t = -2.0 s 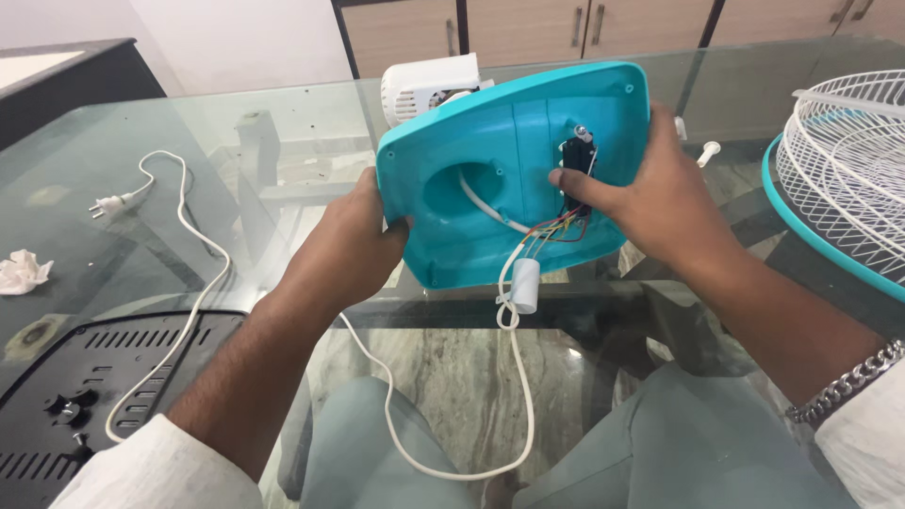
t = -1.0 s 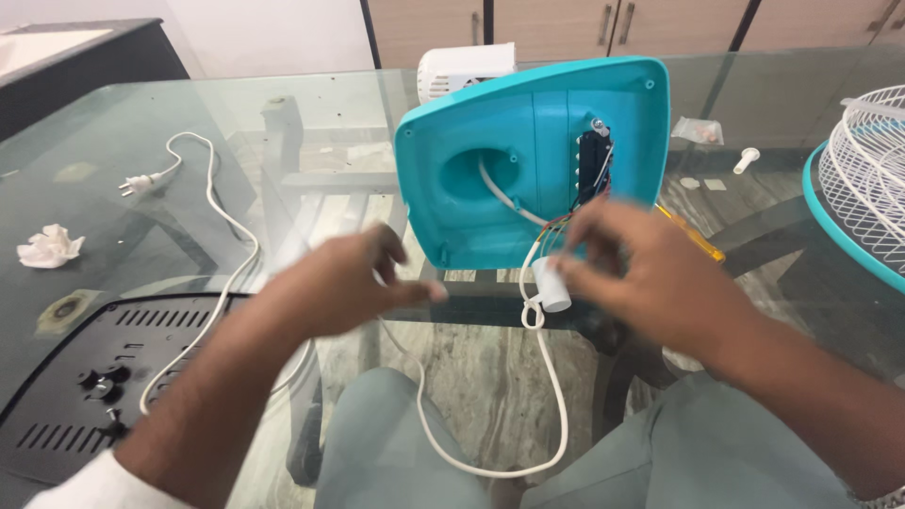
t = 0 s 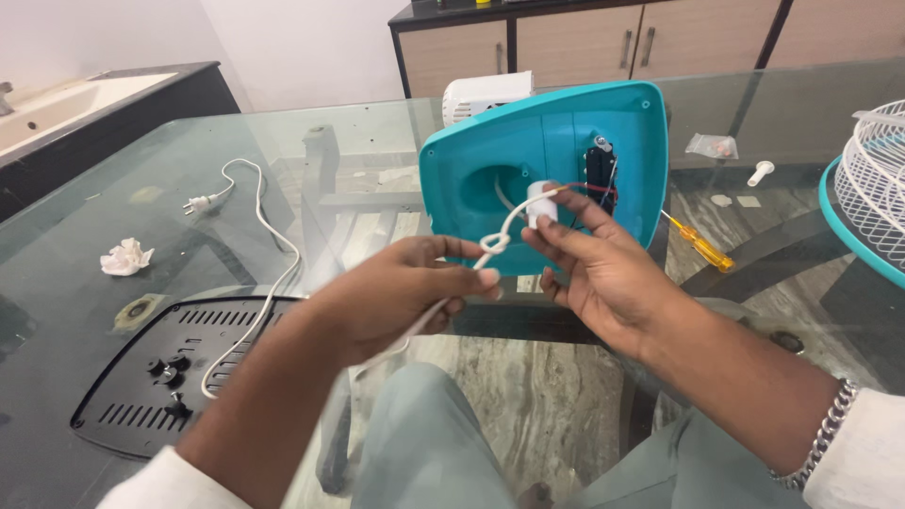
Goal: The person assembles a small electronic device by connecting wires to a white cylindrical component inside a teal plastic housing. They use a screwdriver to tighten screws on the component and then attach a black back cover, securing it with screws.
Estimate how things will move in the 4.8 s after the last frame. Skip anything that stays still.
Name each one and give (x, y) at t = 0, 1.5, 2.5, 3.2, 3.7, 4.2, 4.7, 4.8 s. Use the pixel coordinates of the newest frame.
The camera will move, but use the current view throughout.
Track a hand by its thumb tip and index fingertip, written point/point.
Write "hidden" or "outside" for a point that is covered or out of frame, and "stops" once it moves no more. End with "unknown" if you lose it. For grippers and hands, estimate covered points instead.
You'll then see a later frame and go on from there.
white cylindrical capacitor: (542, 204) (542, 220) (515, 192) (548, 199) stops
white power cord with plug: (371, 363) (346, 247) (335, 249) stops
black vented back cover: (184, 370) (184, 370) (184, 370) (184, 370) (184, 370) (184, 370) (208, 398) (205, 399)
left hand: (493, 276)/(492, 260) (500, 252)/(507, 195) (524, 210)/(511, 201) (525, 202)/(517, 180) (519, 181)/(519, 171) (516, 194)/(502, 172) (277, 308)/(289, 288) (283, 324)/(293, 305)
right hand: (549, 221)/(545, 194) (545, 233)/(562, 190) (549, 213)/(542, 200) (546, 190)/(552, 175) (545, 194)/(551, 176) (541, 204)/(552, 179) stops

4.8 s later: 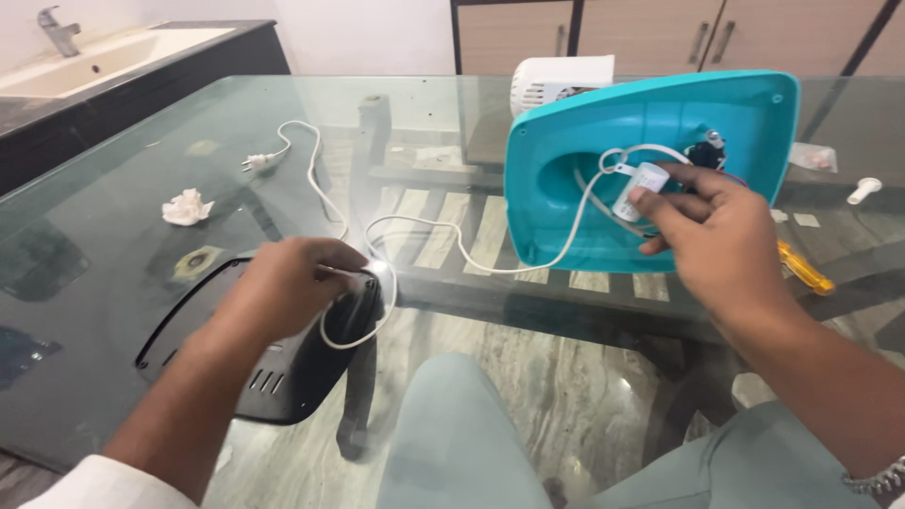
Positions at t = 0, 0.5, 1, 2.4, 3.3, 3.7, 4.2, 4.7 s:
black vented back cover: (266, 346) (256, 333) (248, 324) stops
left hand: (345, 284)/(356, 266) (371, 286)/(380, 272) (372, 273)/(371, 245) (595, 182)/(562, 155) (604, 195)/(584, 189) (605, 190)/(585, 186) (608, 192)/(589, 192) (609, 203)/(585, 206)
right hand: (637, 193)/(649, 171) (640, 192)/(651, 173) (638, 192)/(649, 172) (617, 223)/(640, 181) (636, 206)/(646, 167) (630, 216)/(652, 174) (643, 214)/(654, 169) (637, 216)/(669, 189)

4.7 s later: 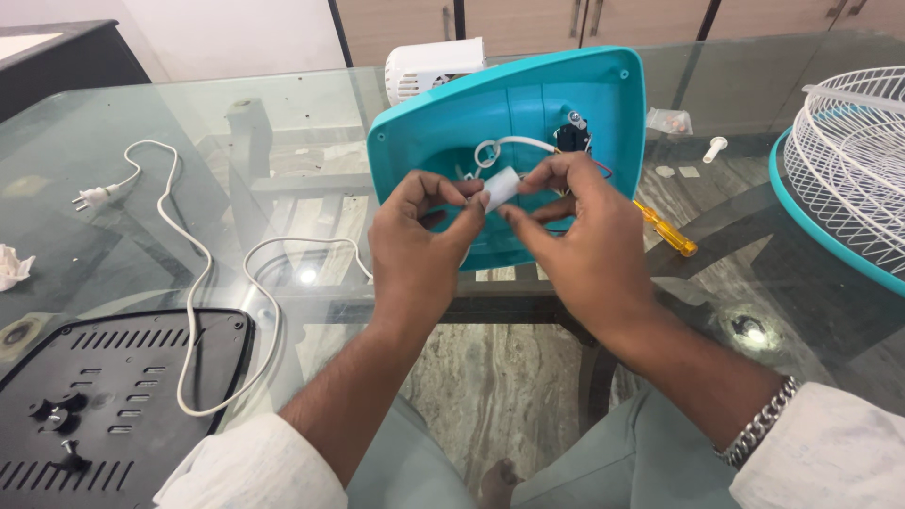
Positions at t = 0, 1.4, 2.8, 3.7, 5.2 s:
white cylindrical capacitor: (499, 188) (476, 227) (489, 196) (483, 190) (491, 182)
left hand: (481, 201)/(457, 207) (475, 254)/(469, 215) (487, 209)/(489, 195) (482, 186)/(471, 165) (488, 175)/(479, 151)
right hand: (507, 211)/(532, 179) (504, 231)/(504, 207) (543, 160)/(558, 150) (511, 137)/(521, 132) (505, 167)/(533, 141)

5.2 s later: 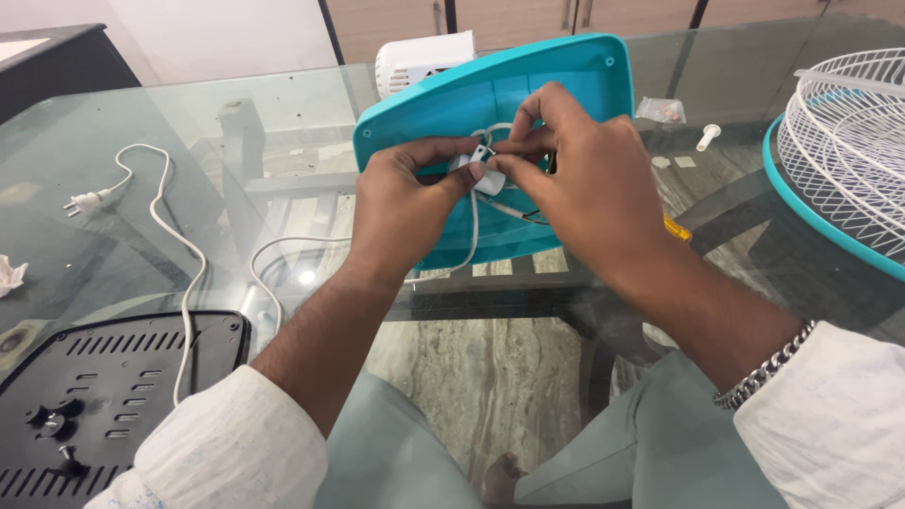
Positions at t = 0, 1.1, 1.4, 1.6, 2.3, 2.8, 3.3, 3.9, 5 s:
right hand: (497, 158)/(524, 131) (485, 161)/(493, 158) (484, 157)/(494, 155) (481, 157)/(494, 156) (478, 155)/(489, 147) (485, 147)/(515, 161) (478, 157)/(495, 155) (492, 143)/(517, 152) (492, 134)/(507, 141)

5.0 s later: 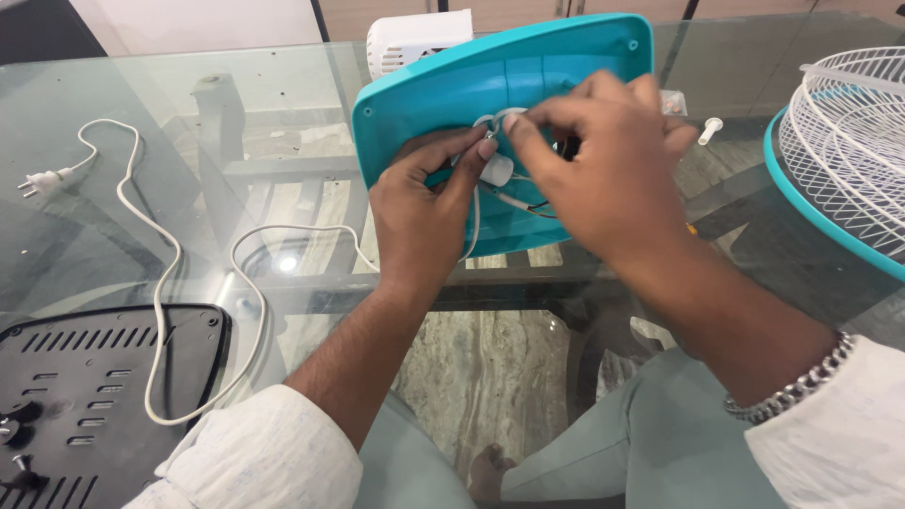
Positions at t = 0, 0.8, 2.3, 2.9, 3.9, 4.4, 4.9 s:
yellow screwdriver: (692, 229) (675, 174) (566, 190) (562, 184) (557, 182) (536, 189) (541, 192)
right hand: (505, 124)/(520, 132) (689, 197)/(699, 181) (543, 208)/(552, 177) (541, 204)/(543, 165) (534, 206)/(536, 161) (518, 211)/(543, 175) (514, 212)/(531, 172)

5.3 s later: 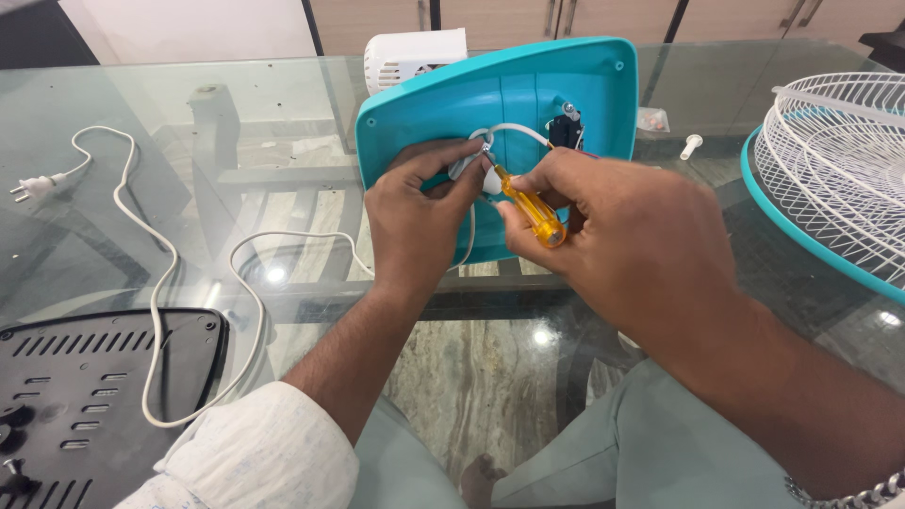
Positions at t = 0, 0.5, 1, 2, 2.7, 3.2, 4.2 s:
yellow screwdriver: (529, 206) (531, 202) (531, 199) (534, 198) (545, 175) (535, 198) (545, 210)
right hand: (506, 220)/(528, 185) (501, 210)/(519, 184) (505, 208)/(535, 175) (501, 215)/(539, 169) (514, 178)/(540, 156) (514, 220)/(548, 184) (520, 202)/(545, 209)

